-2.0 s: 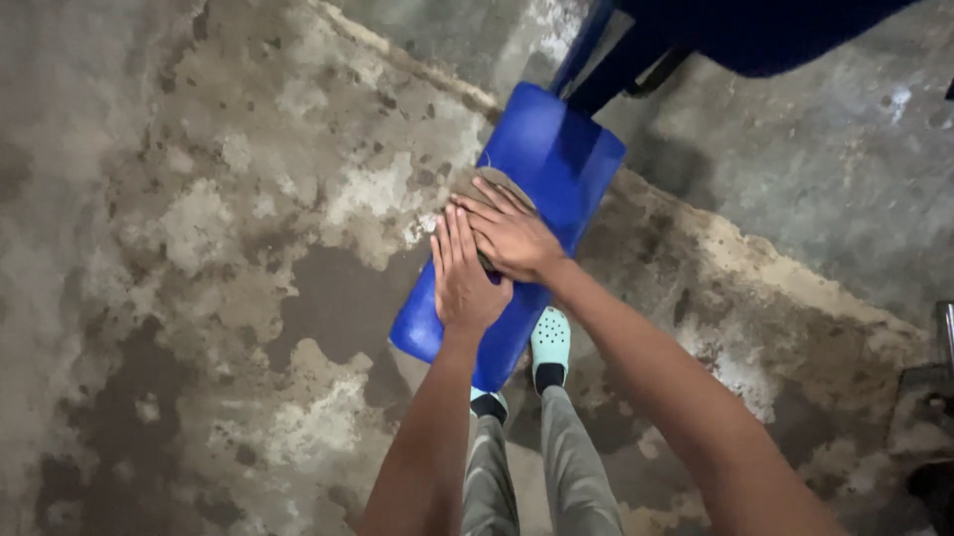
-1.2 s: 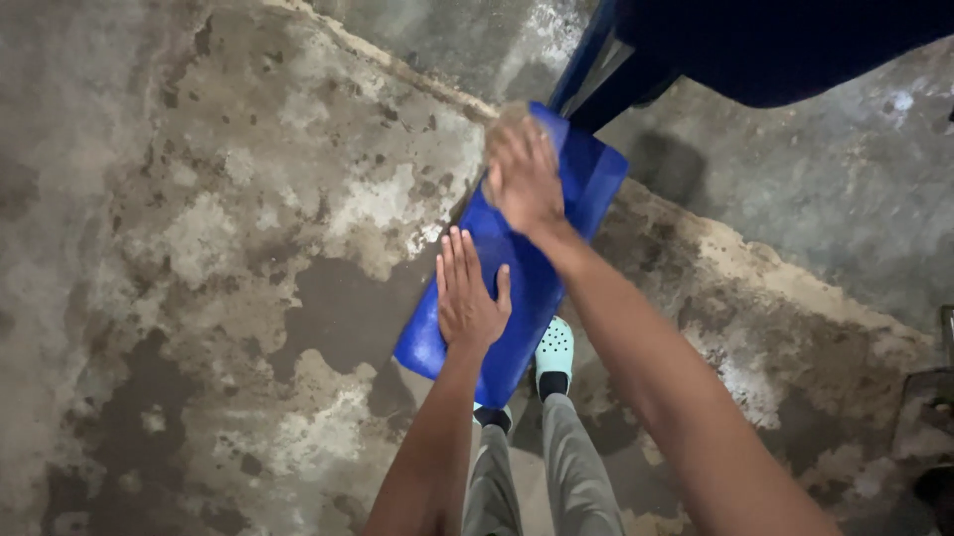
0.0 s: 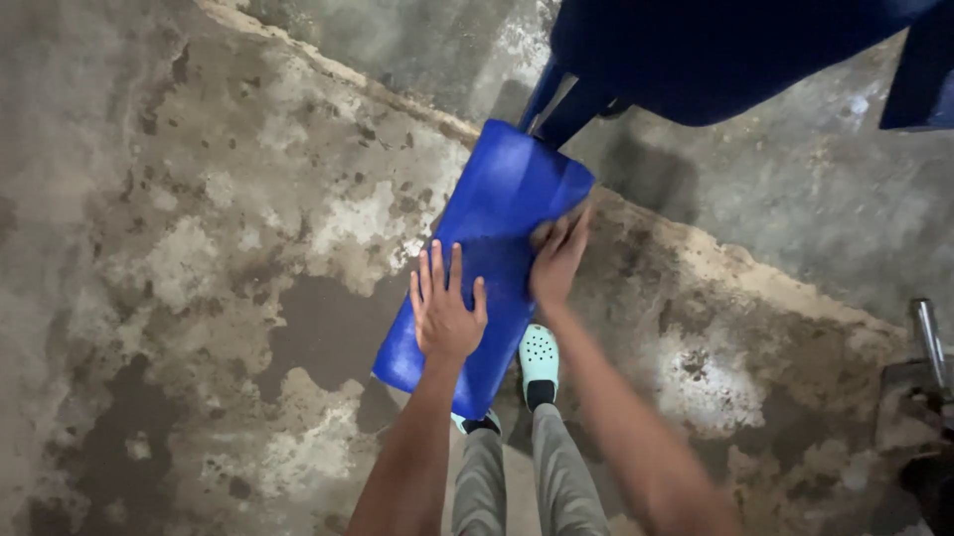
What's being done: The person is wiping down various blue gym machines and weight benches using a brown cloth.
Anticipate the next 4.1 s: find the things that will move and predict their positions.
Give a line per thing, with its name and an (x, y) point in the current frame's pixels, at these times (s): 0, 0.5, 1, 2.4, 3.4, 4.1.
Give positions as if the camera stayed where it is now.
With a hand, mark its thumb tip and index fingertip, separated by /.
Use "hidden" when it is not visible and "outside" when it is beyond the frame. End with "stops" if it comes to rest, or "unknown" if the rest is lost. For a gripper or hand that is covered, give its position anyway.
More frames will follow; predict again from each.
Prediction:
brown cloth: (556, 234) (548, 194) (508, 286) outside (625, 47) (661, 140)
left hand: (479, 280)/(453, 243) (480, 282)/(453, 245) (467, 288)/(446, 253) outside outside/(537, 5) (638, 74)/(713, 25)
right hand: (560, 223)/(579, 205) (526, 205)/(538, 170) (490, 320)/(483, 289) outside outside outside

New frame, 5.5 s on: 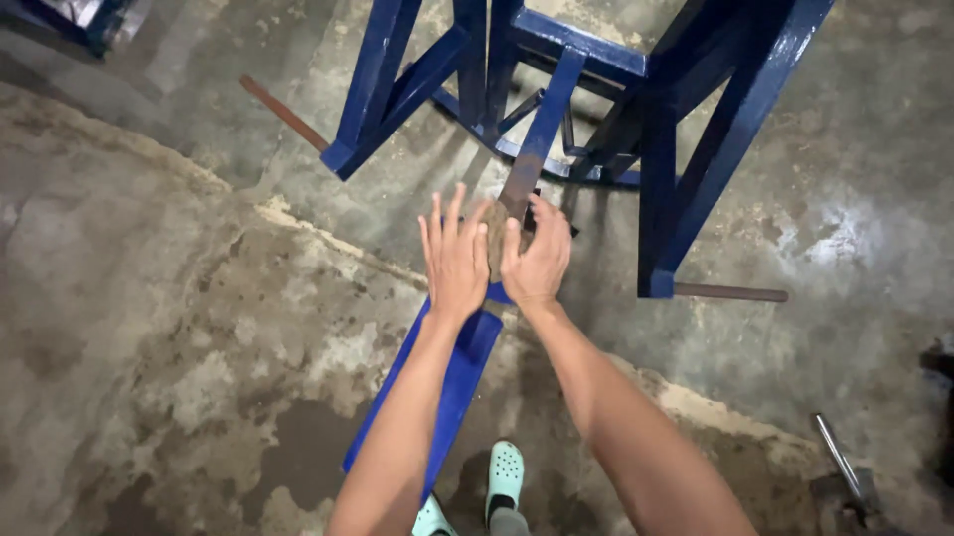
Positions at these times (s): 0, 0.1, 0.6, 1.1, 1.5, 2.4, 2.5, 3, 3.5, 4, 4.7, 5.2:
brown cloth: (496, 235) (494, 240) (546, 265) (426, 227) (437, 286) (485, 355) (469, 352) (471, 291) (475, 292) (485, 292) (491, 298) (529, 397)
left hand: (483, 230)/(490, 203) (479, 228)/(483, 201) (541, 276)/(538, 239) (420, 238)/(414, 221) (400, 337)/(385, 327) (464, 329)/(489, 324) (457, 332)/(482, 328) (477, 287)/(475, 278) (486, 284)/(481, 282) (496, 287)/(484, 275) (498, 291)/(497, 300) (531, 386)/(524, 382)
right hand: (512, 220)/(529, 195) (493, 230)/(503, 203) (549, 279)/(546, 248) (423, 247)/(421, 210) (449, 288)/(432, 257) (489, 366)/(483, 332) (468, 349)/(460, 313) (440, 263)/(424, 233) (444, 266)/(433, 236) (447, 262)/(438, 233) (443, 261)/(437, 232) (437, 286)/(422, 248)

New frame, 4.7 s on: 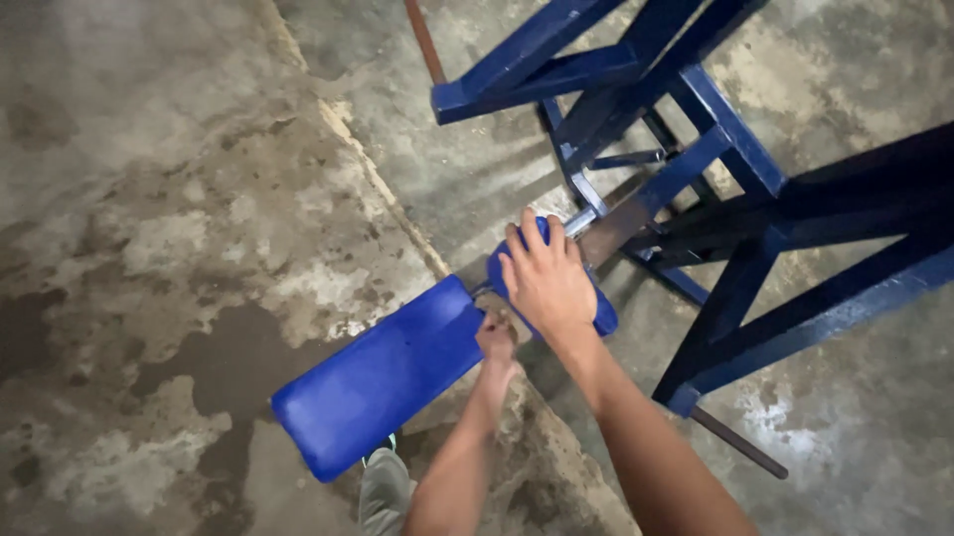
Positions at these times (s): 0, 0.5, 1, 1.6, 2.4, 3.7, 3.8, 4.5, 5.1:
brown cloth: (496, 314) (491, 437) outside outside outside outside outside outside outside
left hand: (507, 312)/(501, 320) (500, 428)/(492, 418) outside outside outside outside outside outside outside
right hand: (503, 261)/(512, 228) (486, 283)/(492, 235) outside outside outside outside outside outside outside

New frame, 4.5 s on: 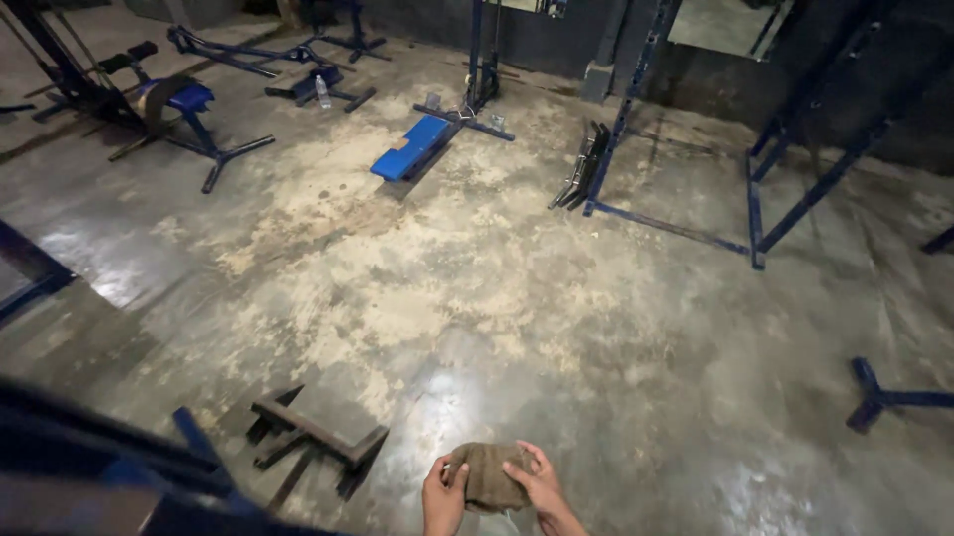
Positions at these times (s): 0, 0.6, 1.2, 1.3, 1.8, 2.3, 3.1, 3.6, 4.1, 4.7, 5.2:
brown cloth: (490, 475) (456, 278) (386, 178) (379, 169) (360, 122) (362, 101) (393, 159) (398, 160) (386, 155) (394, 159) (385, 171)
left hand: (466, 464)/(460, 456) (434, 278)/(431, 267) (368, 176)/(363, 173) (360, 165)/(356, 164) (346, 118)/(346, 117) (348, 94)/(349, 90) (385, 156)/(387, 155) (391, 158)/(390, 159) (385, 183)/(385, 183) (384, 163)/(386, 166) (385, 149)/(388, 152)
right hand: (506, 463)/(516, 439) (467, 270)/(476, 260) (399, 171)/(404, 170) (390, 161)/(396, 161) (372, 113)/(377, 114) (375, 103)/(381, 104) (401, 163)/(408, 162) (391, 160)/(400, 154) (377, 157)/(385, 148) (381, 166)/(387, 166) (379, 172)/(383, 172)

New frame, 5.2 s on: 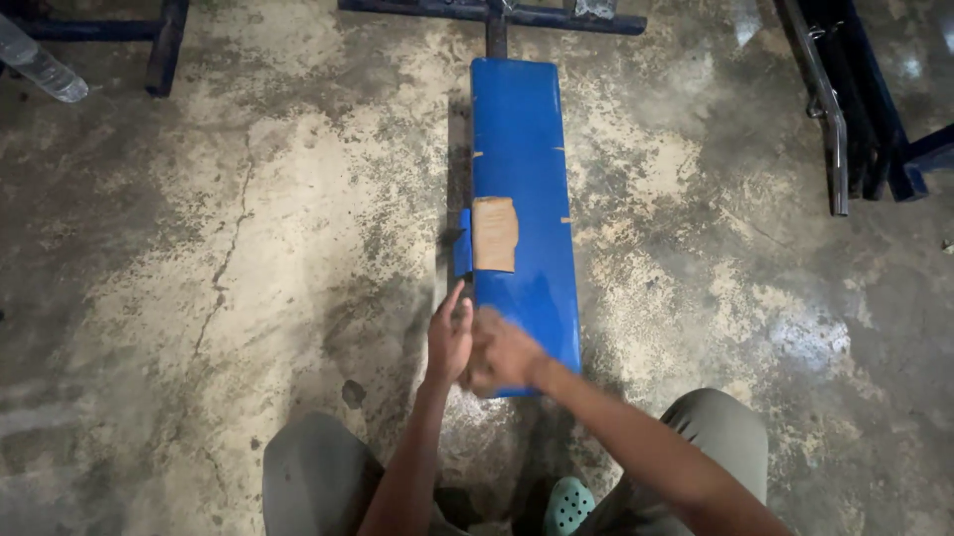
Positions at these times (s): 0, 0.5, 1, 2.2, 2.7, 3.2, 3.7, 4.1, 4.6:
brown cloth: (484, 354) (487, 373) (525, 307) (555, 296) (564, 323) (560, 238) (563, 289) (557, 202) (547, 246)
left hand: (466, 298)/(463, 285) (462, 292)/(464, 283) (485, 293)/(487, 283) (502, 294)/(501, 282) (547, 308)/(543, 289) (545, 304)/(540, 280) (541, 309)/(539, 279) stops
right hand: (478, 375)/(475, 353) (484, 420)/(463, 382) (494, 327)/(500, 287) (540, 299)/(573, 275) (556, 338)/(583, 311) (563, 238)/(563, 256) (562, 298)/(577, 297) (553, 206)/(570, 197) (543, 264)/(547, 229)

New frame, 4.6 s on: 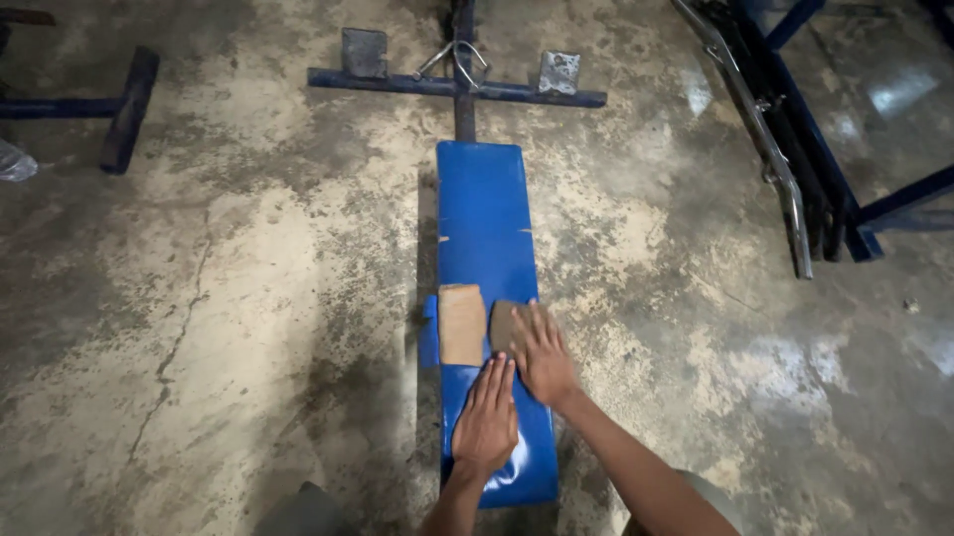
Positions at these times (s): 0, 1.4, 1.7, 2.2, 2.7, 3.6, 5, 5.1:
brown cloth: (516, 328) (497, 309) (494, 310) (495, 307) (452, 319) (503, 329) (466, 251) (472, 252)
left hand: (512, 399)/(506, 360) (525, 393)/(497, 351) (422, 350)/(435, 373) (468, 351)/(452, 326) (480, 366)/(461, 340) (484, 356)/(461, 325) (476, 292)/(444, 270) (480, 296)/(447, 266)
right hand: (512, 347)/(515, 310) (488, 330)/(490, 293) (488, 326)/(492, 291) (491, 321)/(494, 290) (457, 336)/(450, 312) (497, 353)/(506, 319) (460, 275)/(457, 258) (467, 278)/(458, 260)

